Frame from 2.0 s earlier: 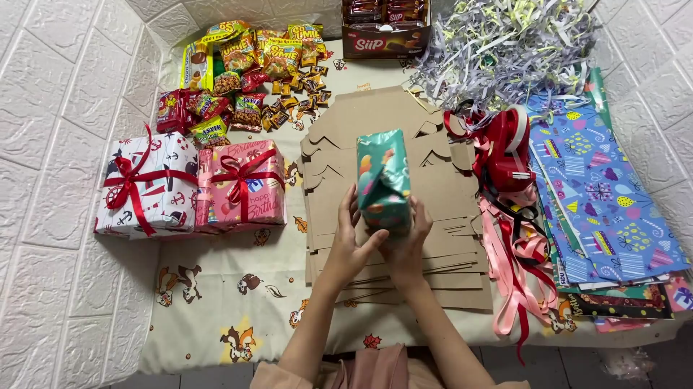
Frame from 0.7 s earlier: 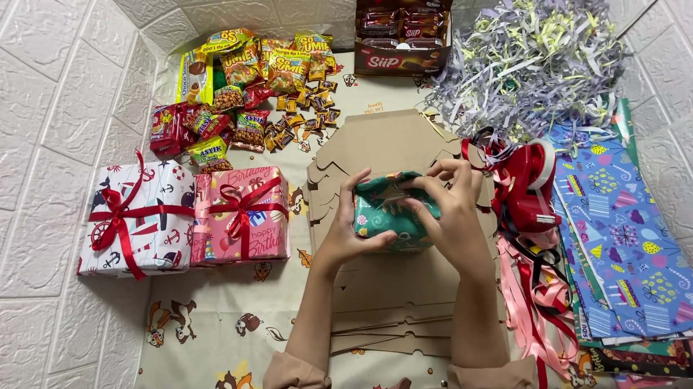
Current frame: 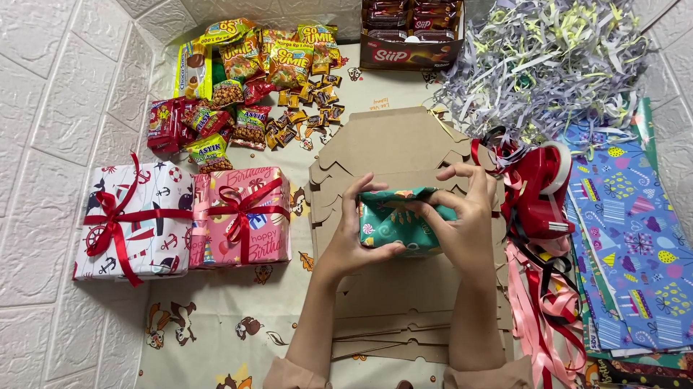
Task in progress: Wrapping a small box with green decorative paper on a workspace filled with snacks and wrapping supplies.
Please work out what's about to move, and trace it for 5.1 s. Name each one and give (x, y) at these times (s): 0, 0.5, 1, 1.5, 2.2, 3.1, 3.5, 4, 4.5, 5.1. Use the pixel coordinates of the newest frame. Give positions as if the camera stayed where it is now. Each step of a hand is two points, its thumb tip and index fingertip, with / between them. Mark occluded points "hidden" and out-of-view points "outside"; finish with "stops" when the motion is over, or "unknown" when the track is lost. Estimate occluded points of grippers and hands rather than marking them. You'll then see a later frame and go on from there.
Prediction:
small box wrapped in green patterned paper: (404, 221) (412, 224) (414, 215) (412, 218) (416, 215) (413, 215) (412, 218) (414, 219) (414, 217) (406, 221)
left hand: (407, 252)/(371, 177) (403, 237)/(397, 215) (402, 252)/(404, 250) (410, 258)/(408, 230) (414, 245)/(413, 241) (414, 252)/(415, 240) (384, 250)/(388, 227) (376, 222)/(376, 199) (369, 224)/(410, 222) (370, 188)/(363, 196)
right hand: (409, 203)/(428, 213) (425, 208)/(431, 179) (409, 159)/(409, 157) (437, 248)/(436, 214) (418, 234)/(427, 215) (432, 243)/(422, 250) (441, 262)/(435, 239) (438, 238)/(418, 219) (423, 237)/(403, 227) (428, 203)/(410, 200)

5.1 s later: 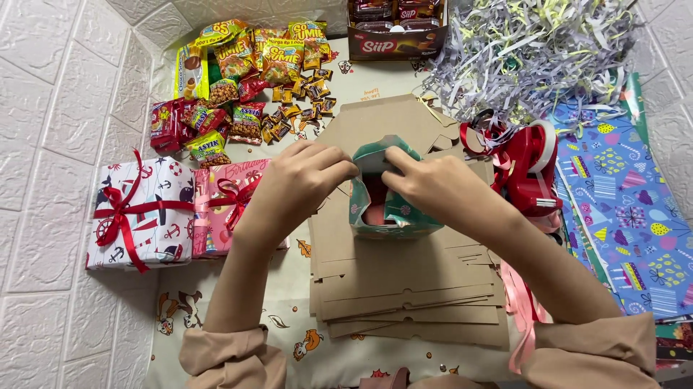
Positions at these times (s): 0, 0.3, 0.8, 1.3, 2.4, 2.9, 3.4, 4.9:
small box wrapped in green patterned paper: (388, 199) (386, 192) (384, 195) (388, 197) (404, 174) (404, 173) (404, 170) (402, 162)
left hand: (350, 168)/(344, 175) (320, 152)/(330, 157) (336, 156)/(342, 160) (337, 168)/(348, 156) (390, 217)/(370, 166) (389, 219)/(368, 168) (384, 217)/(362, 168) (378, 208)/(354, 172)
right hand: (409, 182)/(392, 179) (489, 144)/(457, 148) (384, 174)/(381, 117) (404, 144)/(400, 131) (428, 154)/(400, 98) (424, 132)/(398, 107) (450, 89)/(440, 77) (408, 200)/(433, 166)

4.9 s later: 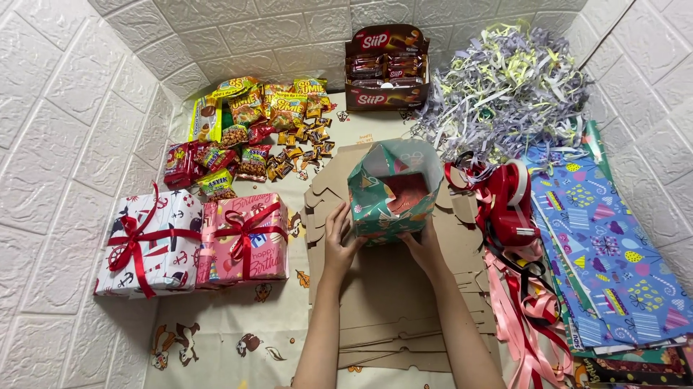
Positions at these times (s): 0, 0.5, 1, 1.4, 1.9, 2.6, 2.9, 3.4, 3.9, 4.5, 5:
left hand: (371, 238)/(349, 205) (370, 234)/(346, 203) (371, 240)/(344, 202) (374, 248)/(351, 209) (372, 246)/(352, 209) (378, 240)/(349, 177) (376, 238)/(355, 178) (373, 232)/(361, 186) (360, 238)/(344, 177) (360, 224)/(359, 191) (373, 223)/(370, 189)
right hand: (398, 231)/(421, 201) (400, 231)/(419, 204) (415, 234)/(423, 237) (381, 204)/(402, 186) (348, 205)/(349, 180) (455, 212)/(467, 169) (475, 194)/(481, 158) (421, 156)/(403, 151) (465, 154)/(454, 152) (430, 212)/(436, 180) (426, 216)/(440, 184)

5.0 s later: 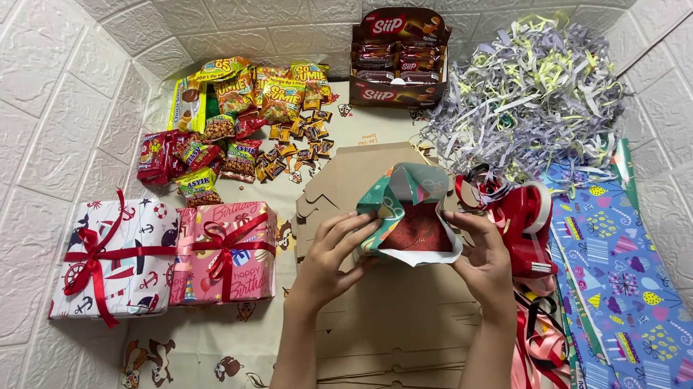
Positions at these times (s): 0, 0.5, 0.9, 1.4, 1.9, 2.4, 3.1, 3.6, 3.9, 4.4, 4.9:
small box wrapped in green patterned paper: (409, 221) (404, 223) (406, 226) (403, 225) (411, 227) (404, 222) (407, 220) (405, 219) (398, 220) (398, 223) (395, 218)
left hand: (377, 260)/(378, 224) (393, 268)/(387, 234) (398, 271)/(400, 241) (395, 272)/(392, 243) (389, 266)/(394, 242) (381, 258)/(382, 228) (373, 254)/(368, 253) (382, 263)/(392, 242) (386, 260)/(394, 243) (382, 261)/(389, 250) (387, 258)/(388, 236)
right hand: (439, 252)/(459, 217) (432, 257)/(456, 227) (428, 266)/(450, 226) (421, 269)/(446, 218) (422, 279)/(458, 246) (406, 268)/(415, 272) (410, 262)/(414, 260) (431, 264)/(446, 221) (436, 258)/(430, 226) (430, 260)/(419, 238) (418, 253)/(420, 253)

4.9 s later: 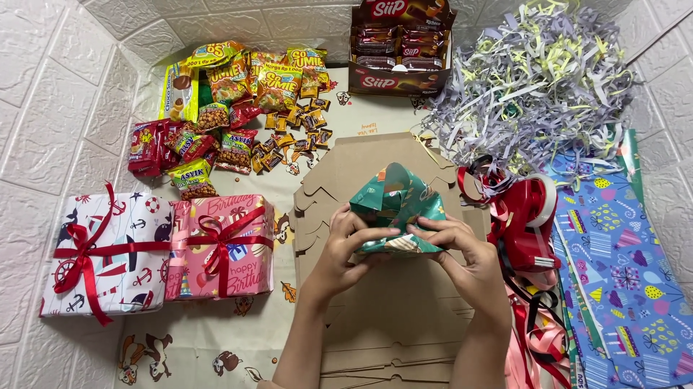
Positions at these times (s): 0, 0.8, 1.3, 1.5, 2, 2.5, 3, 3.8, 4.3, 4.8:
small box wrapped in green patterned paper: (397, 214) (398, 215) (398, 216) (399, 217) (401, 220) (401, 218) (404, 216) (411, 222) stops
left hand: (388, 255)/(390, 233) (393, 253)/(389, 242) (392, 251)/(395, 241) (392, 252)/(395, 244) (392, 251)/(402, 244) (394, 273)/(392, 243) (420, 263)/(411, 257) (418, 270)/(410, 233) (340, 227)/(350, 220) (394, 195)/(406, 182)
right hand: (421, 251)/(423, 251) (430, 246)/(424, 249) (409, 248)/(414, 247) (403, 264)/(411, 247) (409, 257)/(414, 253) (415, 259)/(409, 247) (417, 257)/(412, 251) (429, 263)/(429, 233) (454, 260)/(447, 241) (414, 207)/(416, 180)

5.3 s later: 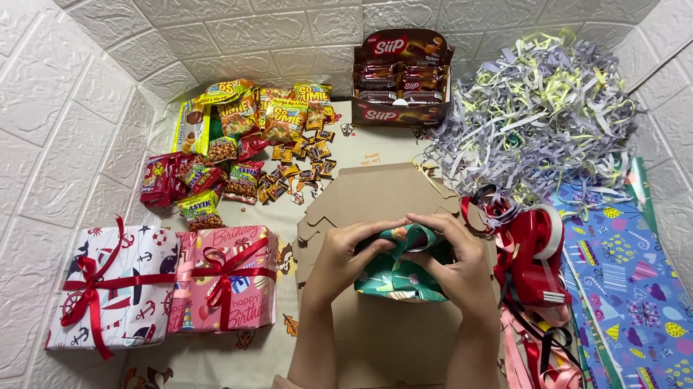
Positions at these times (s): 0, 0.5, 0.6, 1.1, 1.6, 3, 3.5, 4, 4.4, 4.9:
small box wrapped in green patterned paper: (403, 266) (403, 267) (403, 268) (405, 269) (409, 274) (410, 266) (412, 282) (409, 282) (410, 273) (403, 262)
left hand: (394, 240)/(403, 223) (387, 237)/(399, 225) (388, 240)/(397, 227) (396, 245)/(407, 235) (407, 244)/(408, 238) (399, 234)/(402, 226) (404, 256)/(407, 235) (410, 253)/(411, 246) (410, 252)/(409, 244) (368, 236)/(380, 225)
right hand: (403, 255)/(408, 217) (426, 242)/(415, 219) (426, 242)/(415, 220) (411, 247)/(408, 223) (409, 250)/(407, 229) (430, 237)/(430, 234) (418, 245)/(422, 241) (413, 243)/(416, 247) (426, 246)/(417, 228) (437, 235)/(422, 229)

